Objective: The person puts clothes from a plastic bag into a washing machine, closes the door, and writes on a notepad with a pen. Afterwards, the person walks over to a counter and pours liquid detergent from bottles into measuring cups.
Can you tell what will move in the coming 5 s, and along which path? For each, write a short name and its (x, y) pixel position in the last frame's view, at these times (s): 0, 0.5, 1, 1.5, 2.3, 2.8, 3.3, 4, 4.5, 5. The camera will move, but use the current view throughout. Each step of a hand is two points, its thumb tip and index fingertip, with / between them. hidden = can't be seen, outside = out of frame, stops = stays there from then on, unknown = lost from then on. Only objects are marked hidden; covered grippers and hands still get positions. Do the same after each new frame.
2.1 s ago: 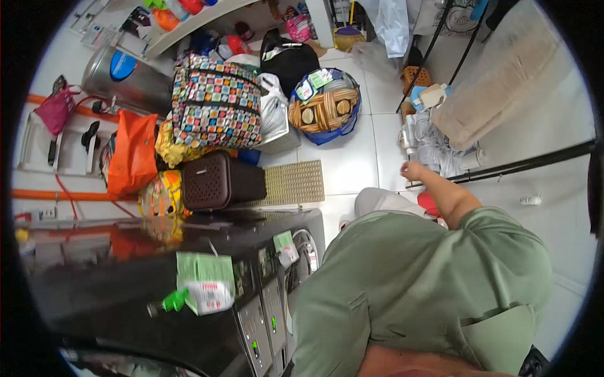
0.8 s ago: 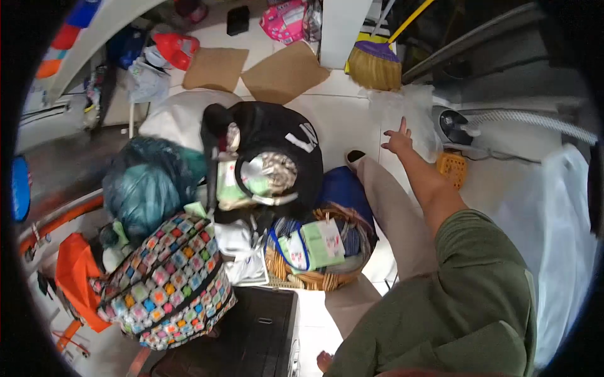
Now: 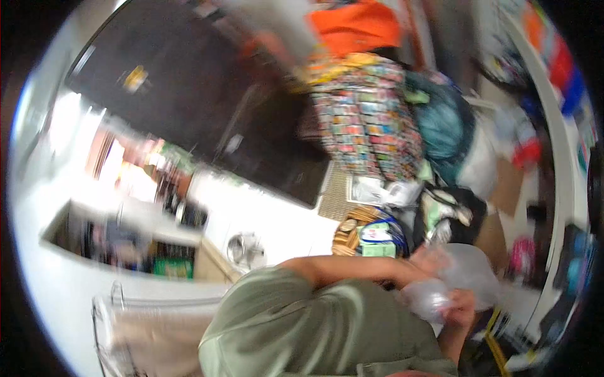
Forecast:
clear plastic bag: (453, 281) (409, 223) (389, 224) (421, 240) (427, 184) (404, 231) (401, 237) (505, 36) (494, 57) (494, 57)
left hand: (413, 297)/(441, 271) (326, 212)/(325, 185) (306, 225)/(314, 220) (412, 249)/(415, 236) (364, 241)/(382, 233) (370, 233)/(380, 224) (407, 217)/(423, 218) (298, 270)/(306, 261) (336, 309)/(340, 308) (335, 281)/(334, 277)
right hand: (448, 321)/(443, 302) (327, 269)/(343, 234) (365, 270)/(381, 226) (432, 246)/(432, 233) (423, 217)/(428, 188) (397, 274)/(382, 252) (425, 246)/(425, 226) (517, 48)/(512, 56) (465, 252)/(464, 241) (491, 228)/(493, 219)

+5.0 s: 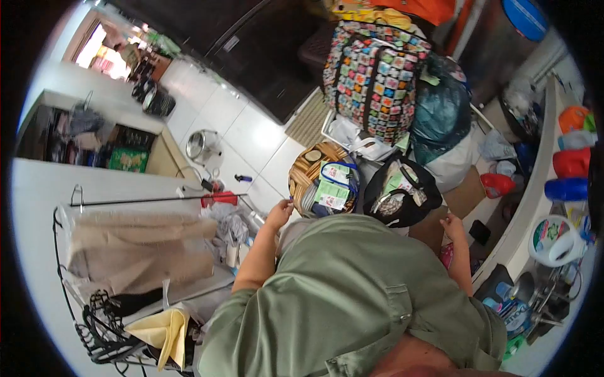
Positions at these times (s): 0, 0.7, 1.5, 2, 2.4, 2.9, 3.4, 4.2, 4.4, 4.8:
green and white paper slips: hidden hidden (212, 77) (212, 77) (209, 87) (202, 86) (201, 85) (202, 88) (209, 81) (209, 81)
left hand: (290, 207)/(290, 203) (203, 167)/(205, 170) (212, 181)/(214, 182) (193, 102)/(193, 98) (200, 83)/(208, 82) (192, 93)/(195, 86) (187, 85)/(192, 84) (188, 88)/(193, 87) (189, 94)/(194, 88) (214, 122)/(220, 114)
right hand: (439, 222)/(443, 216) (337, 238)/(340, 237) (298, 157)/(304, 155) (221, 92)/(231, 85) (205, 85)/(214, 82) (202, 93)/(204, 93) (200, 93)/(203, 92) (198, 94)/(202, 94) (204, 102)/(209, 98) (248, 185)/(259, 185)

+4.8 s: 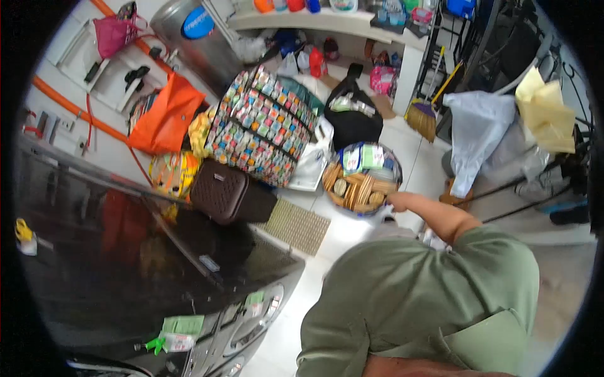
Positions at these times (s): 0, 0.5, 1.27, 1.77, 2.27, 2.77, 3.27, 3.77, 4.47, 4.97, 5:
white Ariel detergent bottle: (344, 5) (344, 5) (344, 5) outside outside outside outside outside outside outside outside
translucent blue measuring cup: hidden (381, 16) (381, 16) (381, 16) (381, 16) (381, 16) (366, 12) (348, 37) (291, 20) stops
left hand: (317, 303)/(304, 300) (331, 258)/(318, 257) (369, 154)/(359, 160) (401, 145)/(395, 151) unknown
right hand: (391, 214)/(388, 206) (400, 162)/(395, 159) outside outside unknown

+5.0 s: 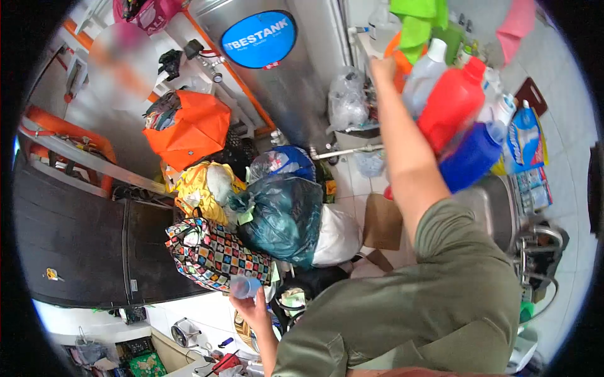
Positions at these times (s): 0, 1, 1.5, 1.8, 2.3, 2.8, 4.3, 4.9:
translucent blue measuring cup: (244, 287) (235, 311) (412, 295) (440, 281) (440, 281) (440, 281) (431, 293) (435, 294)
orange Tide detergent bottle: (398, 62) (340, 167) (474, 343) (496, 352) (484, 333) (484, 333) (478, 343) (481, 348)
clear bottle cap: hidden hidden hidden hidden (519, 343) hidden (421, 263) (421, 263)
left hand: (261, 290)/(238, 285) (252, 317)/(230, 307) (405, 312)/(408, 293) (433, 298)/(439, 272) (516, 355)/(531, 349) (441, 252)/(455, 235) (424, 312)/(422, 292) (429, 313)/(427, 293)
right hand: (372, 57)/(384, 57) (340, 166)/(348, 171) outside outside (485, 361)/(496, 349) (485, 350)/(509, 331) (441, 353)/(459, 327) (442, 356)/(456, 333)

